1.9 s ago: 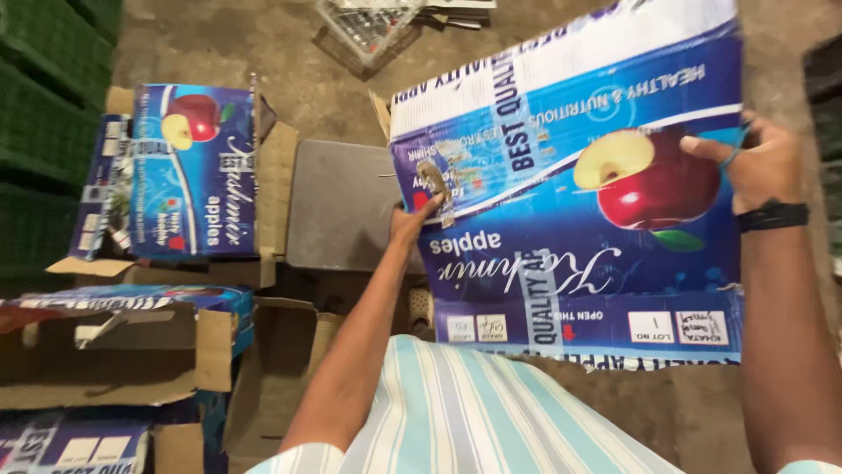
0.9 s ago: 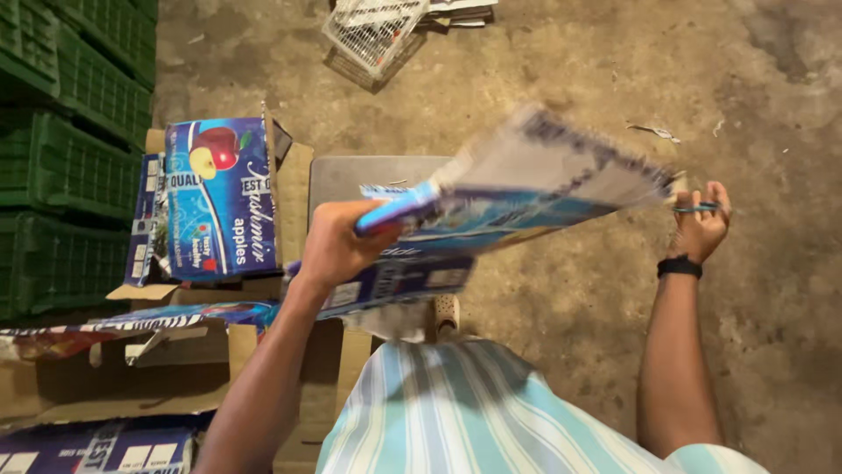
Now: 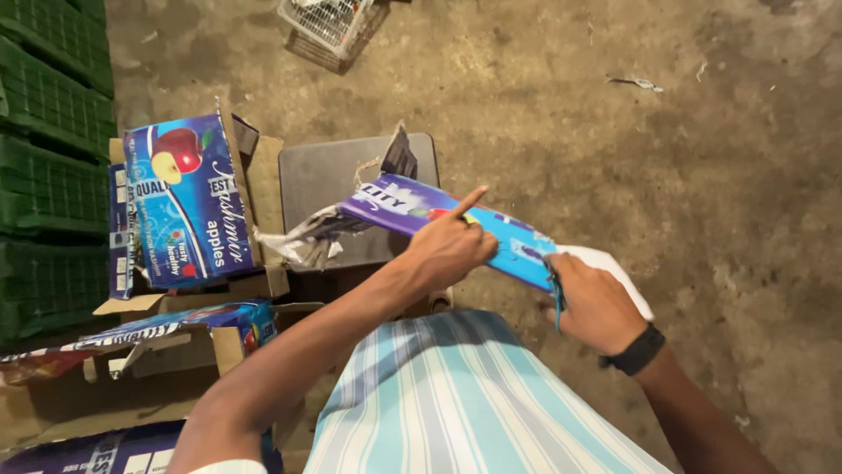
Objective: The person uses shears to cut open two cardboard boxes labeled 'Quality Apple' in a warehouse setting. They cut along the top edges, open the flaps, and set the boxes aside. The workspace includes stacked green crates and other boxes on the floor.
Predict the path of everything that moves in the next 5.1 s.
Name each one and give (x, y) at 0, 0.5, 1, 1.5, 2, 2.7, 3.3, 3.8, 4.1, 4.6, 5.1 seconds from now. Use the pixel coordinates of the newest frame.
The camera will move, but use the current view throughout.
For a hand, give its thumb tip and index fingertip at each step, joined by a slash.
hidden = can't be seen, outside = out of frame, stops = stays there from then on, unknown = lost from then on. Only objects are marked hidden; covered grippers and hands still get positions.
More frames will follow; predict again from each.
blue Kashmir apples cardboard box: (447, 224) (495, 225) (449, 100) (585, 48) (541, 204) stops
blue-handled scissors: (556, 292) (598, 264) (603, 148) (730, 99) (599, 310) (558, 286) (374, 258) (451, 283) (472, 297) (429, 268) (435, 243)
blue Kashmir apples cardboard box: (138, 362) (138, 362) (138, 362) (138, 362) (138, 362) (138, 362) (138, 362) (30, 414) (13, 418) outside outside
left hand: (474, 251)/(474, 251) (476, 236)/(490, 220) (418, 131)/(430, 117) (527, 68)/(545, 24) (499, 278)/(502, 275) (318, 369)/(314, 366) (261, 419)/(244, 425) (226, 362)/(192, 368) (212, 368)/(196, 377) (82, 438)/(60, 449) outside
right hand: (541, 311)/(541, 259) (597, 265)/(583, 250) (599, 137)/(585, 121) (755, 73)/(722, 56) (601, 305)/(606, 304) (538, 298)/(547, 290) (365, 270)/(376, 270) (430, 291)/(444, 289) (448, 301)/(465, 302) (416, 277)/(424, 272) (370, 257)/(359, 265)

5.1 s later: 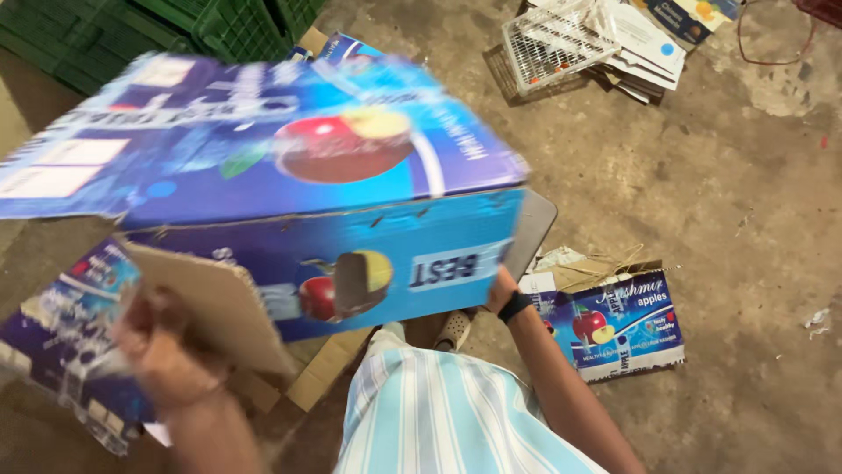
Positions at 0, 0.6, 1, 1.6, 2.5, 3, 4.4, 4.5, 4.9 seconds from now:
blue-handled scissors: (530, 278) (557, 260) (576, 247) (520, 239) (452, 245) stops
blue Kashmir apples cardboard box: (309, 198) (588, 239) (539, 184) (516, 160) (509, 169) stops
left hand: (159, 294)/(179, 280) (455, 244)/(470, 238) (428, 253)/(445, 256) (451, 202)/(446, 177) (450, 225)/(466, 176) stops
right hand: (488, 249)/(468, 247) (666, 289)/(647, 280) (561, 241)/(574, 239) (503, 241)/(526, 241) (468, 230)/(435, 247) (469, 228)/(438, 251) (459, 222)/(443, 250) (469, 218)/(445, 247) (453, 226)/(446, 252)

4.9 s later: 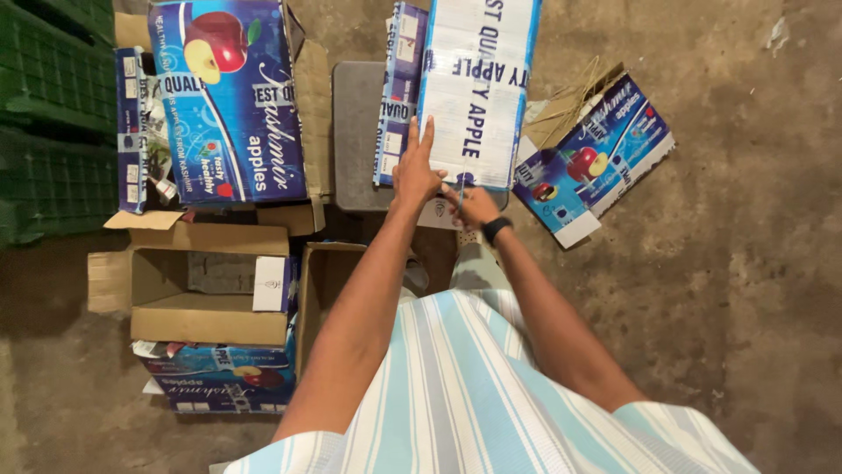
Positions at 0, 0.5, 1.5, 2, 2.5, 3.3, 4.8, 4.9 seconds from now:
blue-handled scissors: (460, 196) (473, 223) (464, 197) (457, 182) (473, 159) (475, 152) (538, 131) (539, 101)
blue Kashmir apples cardboard box: (466, 90) (466, 89) (463, 90) (462, 84) (472, 66) (463, 59) (467, 42) (462, 39)
left hand: (444, 175)/(430, 116) (443, 173)/(428, 114) (446, 174)/(424, 117) (443, 175)/(424, 117) (435, 184)/(434, 127) (439, 147)/(459, 111) (464, 133)/(454, 94) (462, 124)/(442, 83)
right hand: (447, 182)/(453, 209) (450, 224)/(461, 218) (456, 171)/(460, 210) (447, 167)/(451, 201) (463, 142)/(467, 180) (457, 136)/(472, 177) (514, 134)/(545, 118) (513, 102)/(551, 83)

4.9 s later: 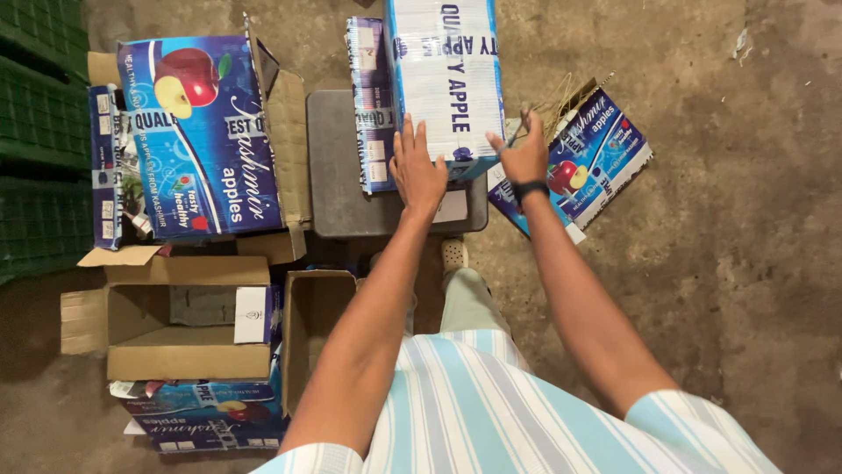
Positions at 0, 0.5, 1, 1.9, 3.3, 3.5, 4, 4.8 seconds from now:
blue-handled scissors: (516, 134) (492, 167) (561, 221) (577, 197) (522, 169) (519, 169) (511, 162) (510, 171)
blue Kashmir apples cardboard box: (437, 79) (436, 100) (464, 182) (450, 214) (419, 200) (422, 198) (417, 197) (409, 202)
left hand: (441, 159)/(419, 122) (420, 183)/(381, 156) (467, 159)/(434, 115) (478, 153)/(451, 123) (446, 175)/(420, 122) (443, 174)/(420, 123) stops
right hand: (491, 136)/(526, 117) (468, 175)/(485, 166) (535, 214)/(532, 220) (551, 203)/(540, 197) (528, 135)/(522, 217) (522, 135)/(523, 213) (510, 135)/(522, 207) (501, 146)/(516, 199)

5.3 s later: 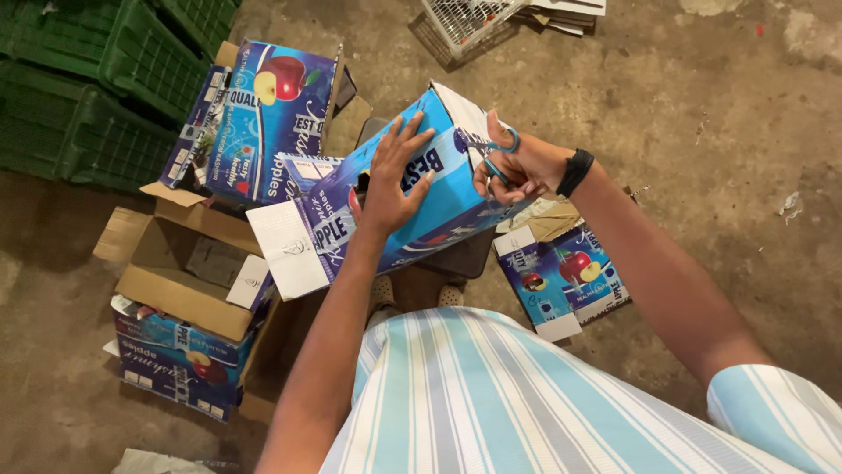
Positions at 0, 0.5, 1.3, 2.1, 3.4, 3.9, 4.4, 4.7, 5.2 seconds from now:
blue-handled scissors: (489, 150) (484, 146) (499, 163) (507, 201) (512, 252) (503, 250) (546, 240) (572, 182) (572, 155)
blue Kashmir apples cardboard box: (401, 188) (400, 188) (391, 185) (425, 205) (440, 232) (437, 227) (455, 218) (505, 188) (543, 160)
left hand: (430, 176)/(430, 132) (432, 182)/(436, 134) (446, 180)/(437, 139) (471, 156)/(478, 146) (471, 173)/(467, 168) (463, 167)/(454, 157) (463, 166)/(464, 159) (461, 173)/(479, 155) (472, 185)/(489, 159)
right hand: (494, 109)/(486, 195) (475, 113)/(494, 187) (486, 182)/(508, 186) (501, 212)/(508, 216) (483, 259)/(521, 237) (476, 256)/(512, 236) (527, 233)/(530, 235) (609, 153)/(550, 204) (602, 120)/(546, 187)

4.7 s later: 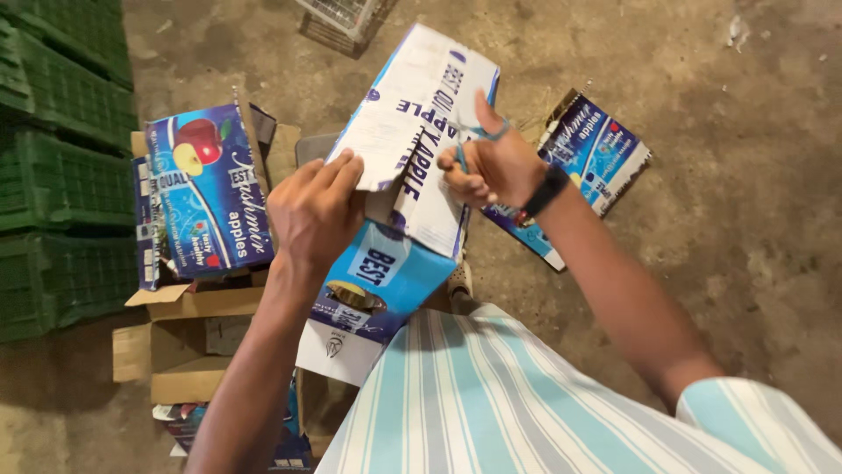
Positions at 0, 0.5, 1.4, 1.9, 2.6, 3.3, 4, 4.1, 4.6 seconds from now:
blue-handled scissors: (466, 137) (450, 112) (455, 117) (455, 118) (463, 113) (470, 106) (483, 106) (489, 101) (482, 240)
blue Kashmir apples cardboard box: (401, 178) (418, 136) (406, 131) (400, 130) (398, 136) (403, 135) (406, 145) (418, 150) (462, 165)
left hand: (352, 185)/(357, 160) (364, 193)/(364, 163) (372, 199)/(372, 167) (380, 202)/(382, 172) (400, 206)/(401, 185) (400, 217)/(403, 193) (400, 227)/(402, 204) (385, 230)/(391, 199) (364, 237)/(375, 206)
right hand: (486, 91)/(456, 169) (459, 64)/(443, 154) (466, 64)/(448, 153) (463, 73)/(453, 145) (473, 66)/(455, 140) (488, 56)/(462, 143) (488, 56)/(467, 121) (498, 59)/(473, 111) (451, 234)/(455, 199)

